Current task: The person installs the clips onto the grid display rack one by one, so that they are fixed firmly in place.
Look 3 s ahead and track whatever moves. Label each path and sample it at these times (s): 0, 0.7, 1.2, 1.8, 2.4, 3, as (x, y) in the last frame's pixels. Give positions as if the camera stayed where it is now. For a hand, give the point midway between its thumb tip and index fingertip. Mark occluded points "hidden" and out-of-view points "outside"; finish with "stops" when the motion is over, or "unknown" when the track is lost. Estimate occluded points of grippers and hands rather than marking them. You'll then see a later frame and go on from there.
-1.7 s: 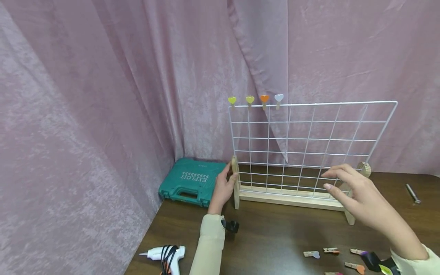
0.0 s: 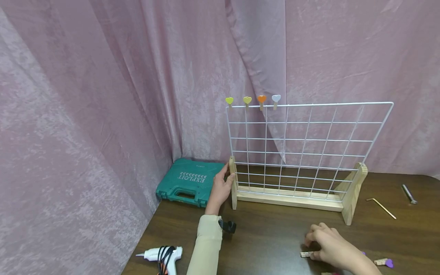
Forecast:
white heart wooden clip: (307, 254) (307, 254) (305, 246) (312, 216) (312, 173) (311, 129)
right hand: (304, 253) (306, 256) (306, 248) (312, 216) (316, 175) (317, 128)

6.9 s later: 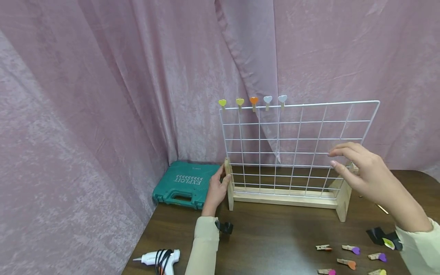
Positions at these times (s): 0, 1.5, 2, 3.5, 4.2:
orange heart wooden clip: (324, 247) (324, 247) (323, 247) (312, 172) (306, 111)
right hand: (327, 161) (323, 249) (325, 250) (314, 172) (308, 111)

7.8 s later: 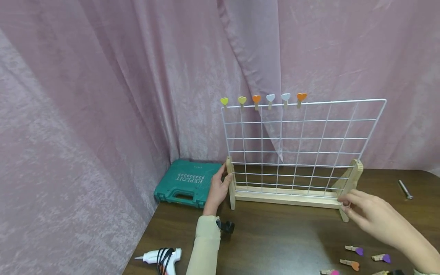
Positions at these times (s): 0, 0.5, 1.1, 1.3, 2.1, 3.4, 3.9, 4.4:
purple heart wooden clip: (355, 250) (355, 250) (353, 248) (352, 248) (347, 241) (340, 192) (333, 160) (324, 123)
right hand: (337, 206) (348, 237) (351, 246) (352, 246) (348, 243) (338, 195) (332, 161) (325, 122)

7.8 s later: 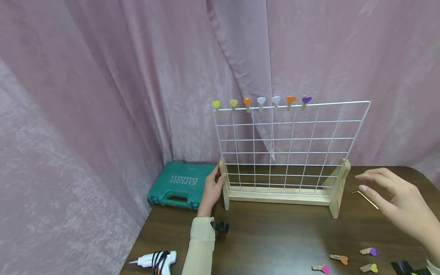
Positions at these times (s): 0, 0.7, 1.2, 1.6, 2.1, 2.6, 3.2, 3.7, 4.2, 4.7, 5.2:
purple heart wooden clip: (368, 251) (368, 251) (368, 251) (368, 251) (369, 252) (371, 251) (365, 239) (362, 204) (357, 171) (345, 127) (333, 102)
right hand: (355, 184) (370, 230) (366, 246) (366, 250) (368, 253) (368, 252) (365, 243) (360, 206) (359, 172) (345, 126) (332, 99)

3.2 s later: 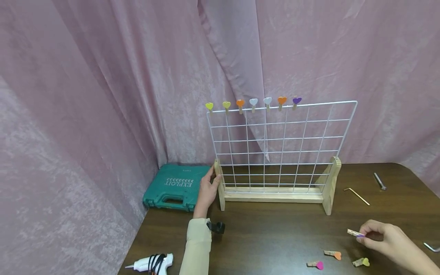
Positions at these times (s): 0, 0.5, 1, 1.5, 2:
purple heart wooden clip: (356, 234) (351, 200) (345, 168) (332, 126) (321, 102)
right hand: (356, 238) (350, 202) (348, 169) (333, 125) (321, 99)

